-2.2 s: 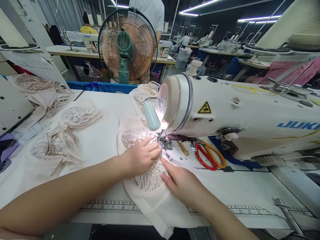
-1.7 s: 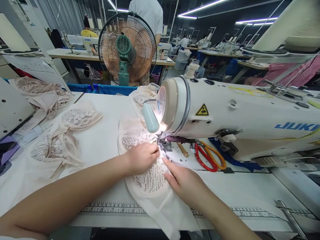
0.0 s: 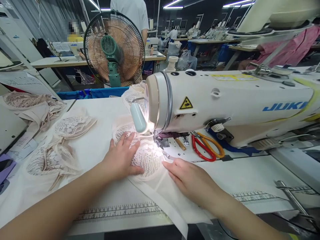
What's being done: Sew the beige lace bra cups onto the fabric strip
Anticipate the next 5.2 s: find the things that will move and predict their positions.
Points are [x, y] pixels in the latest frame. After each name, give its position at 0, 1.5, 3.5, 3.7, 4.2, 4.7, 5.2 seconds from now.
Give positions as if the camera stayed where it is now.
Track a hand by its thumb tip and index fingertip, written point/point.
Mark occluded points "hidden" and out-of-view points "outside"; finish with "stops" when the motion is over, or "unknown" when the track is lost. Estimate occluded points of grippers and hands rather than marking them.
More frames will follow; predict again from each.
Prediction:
beige lace bra: [140, 150] [142, 141] [140, 139] [138, 137] [138, 135] [138, 139] [137, 138]
left hand: [142, 171]/[139, 143] [151, 178]/[149, 162] [152, 170]/[151, 156] [156, 172]/[150, 162] [159, 177]/[153, 160] [164, 179]/[154, 155] [165, 181]/[154, 155]
right hand: [172, 172]/[162, 165] [165, 168]/[160, 155] unknown

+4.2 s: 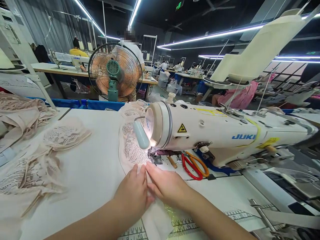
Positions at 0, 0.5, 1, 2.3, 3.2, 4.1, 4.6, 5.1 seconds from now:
beige lace bra: [134, 150] [134, 154] [133, 152] [133, 147] [130, 142] [125, 130] [122, 127] [124, 127]
left hand: [153, 197]/[147, 178] [158, 198]/[149, 172] [159, 201]/[149, 172] [159, 196]/[153, 169] [156, 200]/[155, 196] [147, 170]/[150, 169] [142, 160]/[145, 158] unknown
right hand: [150, 184]/[144, 166] [154, 192]/[149, 170] [171, 196]/[163, 192] [173, 195]/[167, 197] [168, 194]/[164, 197] [155, 186]/[153, 167] [155, 188]/[153, 171] [157, 186]/[153, 177]

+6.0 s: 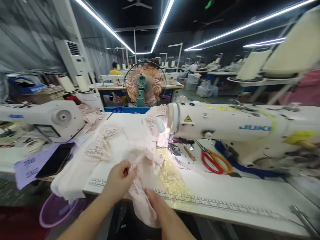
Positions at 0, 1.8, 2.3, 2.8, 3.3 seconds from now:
beige lace bra: [142, 175] [145, 187] [158, 194] [159, 190] [162, 199]
left hand: [135, 167]/[127, 175] [153, 205]/[156, 204] [148, 187]/[155, 189] [152, 180]/[152, 179] [165, 191]/[168, 194]
right hand: [145, 239]/[147, 190] outside outside [190, 188]/[186, 185] [176, 190]/[188, 201]

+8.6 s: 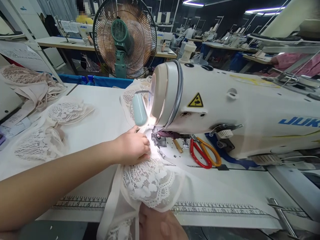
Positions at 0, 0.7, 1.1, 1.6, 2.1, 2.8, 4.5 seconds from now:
beige lace bra: [138, 197] [132, 183] [130, 179] [129, 173] [124, 172] [122, 164] [114, 143]
left hand: [148, 157]/[146, 156] [155, 161]/[150, 155] [152, 159]/[150, 147] [147, 158]/[146, 144] [141, 176]/[154, 172] [146, 173]/[155, 167] [125, 134]/[134, 139]
right hand: [172, 230]/[135, 203] [146, 203]/[134, 167] [143, 191]/[135, 165] [141, 196]/[125, 170] [172, 165]/[159, 160] [161, 169]/[157, 171] [160, 171]/[154, 162]

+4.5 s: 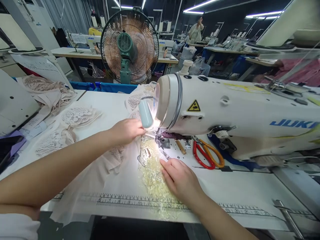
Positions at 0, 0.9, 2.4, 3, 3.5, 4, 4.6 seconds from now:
beige lace bra: [122, 143] [136, 153] [139, 155] [139, 153] [139, 152] [141, 146] [141, 133]
left hand: [132, 135]/[140, 140] [147, 145]/[138, 151] [154, 165]/[156, 151] [158, 162]/[156, 147] [157, 159]/[156, 144] [146, 186]/[150, 149] [139, 158]/[144, 132]
right hand: [166, 170]/[160, 162] [146, 182]/[144, 185] [162, 166]/[159, 155] [161, 161]/[159, 153] [161, 159]/[159, 150] [173, 180]/[162, 172] [163, 164]/[158, 157]

